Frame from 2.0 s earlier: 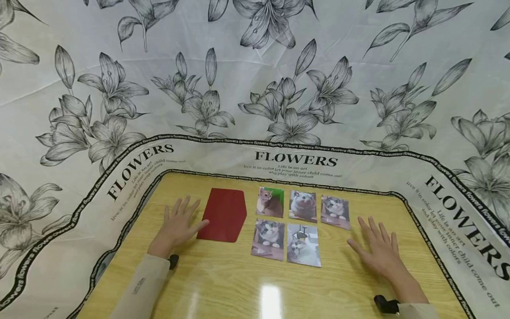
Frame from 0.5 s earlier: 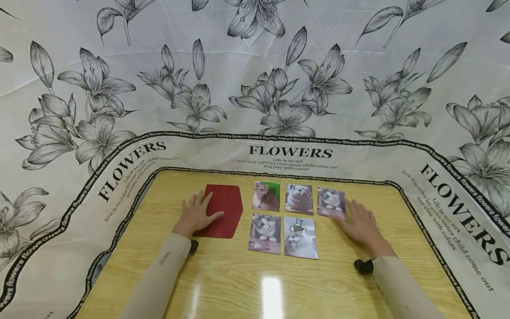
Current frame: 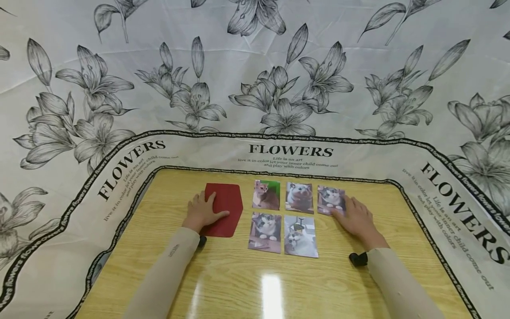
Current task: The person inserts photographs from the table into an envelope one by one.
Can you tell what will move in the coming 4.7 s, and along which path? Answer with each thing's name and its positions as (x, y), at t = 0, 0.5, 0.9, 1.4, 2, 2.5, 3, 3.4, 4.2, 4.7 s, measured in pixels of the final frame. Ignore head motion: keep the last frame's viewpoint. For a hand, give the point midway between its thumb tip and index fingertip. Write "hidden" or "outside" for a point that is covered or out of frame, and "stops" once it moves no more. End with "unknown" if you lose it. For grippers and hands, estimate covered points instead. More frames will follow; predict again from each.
red envelope: (219, 210) (219, 210) (221, 210) (221, 209) (221, 210) (224, 208) (224, 209) (225, 206) (232, 205) (233, 206)
gray and white cat photo: (331, 201) (331, 201) (331, 201) (331, 202) (333, 201) (333, 203) (332, 194) (308, 194) (270, 194) (258, 195)
right hand: (345, 201) (347, 204) (348, 209) (349, 210) (349, 208) (355, 208) (353, 199) (330, 200) (291, 200) (278, 200)

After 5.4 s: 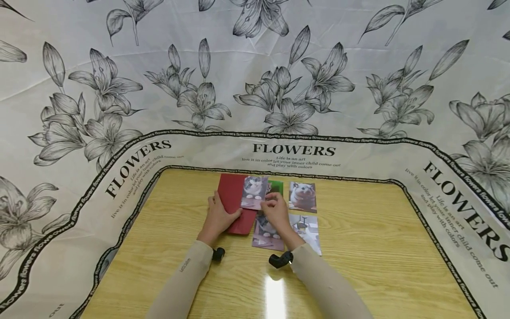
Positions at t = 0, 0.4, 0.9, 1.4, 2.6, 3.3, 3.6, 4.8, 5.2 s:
gray and white cat photo: (254, 193) (252, 194) (249, 193) (247, 194) (243, 194) stops
right hand: (271, 199) (268, 200) (261, 198) (257, 199) (251, 198) (262, 197) (276, 199) (319, 203) (317, 204)

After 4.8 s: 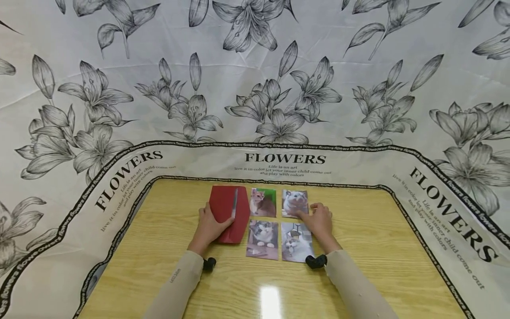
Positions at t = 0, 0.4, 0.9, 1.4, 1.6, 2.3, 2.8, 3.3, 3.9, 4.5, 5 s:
white hamster photo: (296, 204) (296, 204) (295, 203) (295, 204) (296, 204) (288, 196) (274, 196) (260, 199) (250, 203) stops
right hand: (311, 209) (309, 210) (309, 210) (317, 208) (317, 207) (308, 200) (294, 200) (280, 203) (270, 206) stops

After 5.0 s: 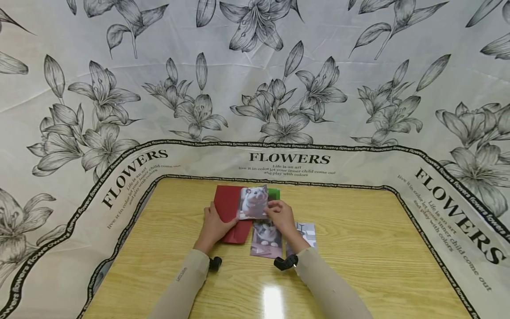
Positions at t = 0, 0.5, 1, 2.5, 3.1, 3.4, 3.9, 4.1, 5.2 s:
white hamster photo: (253, 202) (253, 202) (253, 202) (246, 204) (244, 204) (243, 204) stops
right hand: (274, 206) (273, 206) (273, 206) (260, 206) (255, 206) (253, 205) (249, 205) (248, 205) (281, 203)

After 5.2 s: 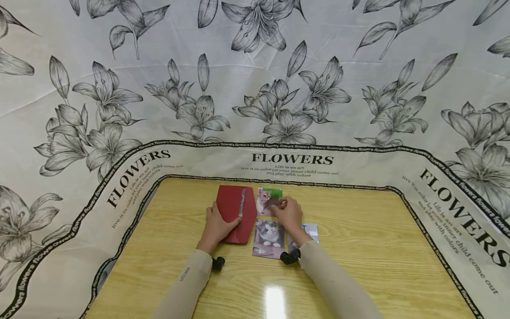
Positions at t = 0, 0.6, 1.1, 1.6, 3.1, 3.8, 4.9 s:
orange kitten photo with green background: (269, 202) (269, 202) (269, 203) (270, 202) (267, 195) (258, 204) (252, 203)
right hand: (283, 203) (286, 207) (283, 210) (284, 208) (287, 197) (279, 205) (269, 206)

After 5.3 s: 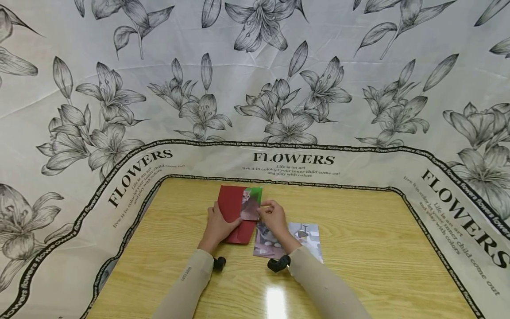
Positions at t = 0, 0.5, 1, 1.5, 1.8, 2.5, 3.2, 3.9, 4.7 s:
right hand: (267, 206) (263, 207) (262, 208) (257, 207) (255, 206) (252, 206) (254, 207) (271, 213) (305, 228)

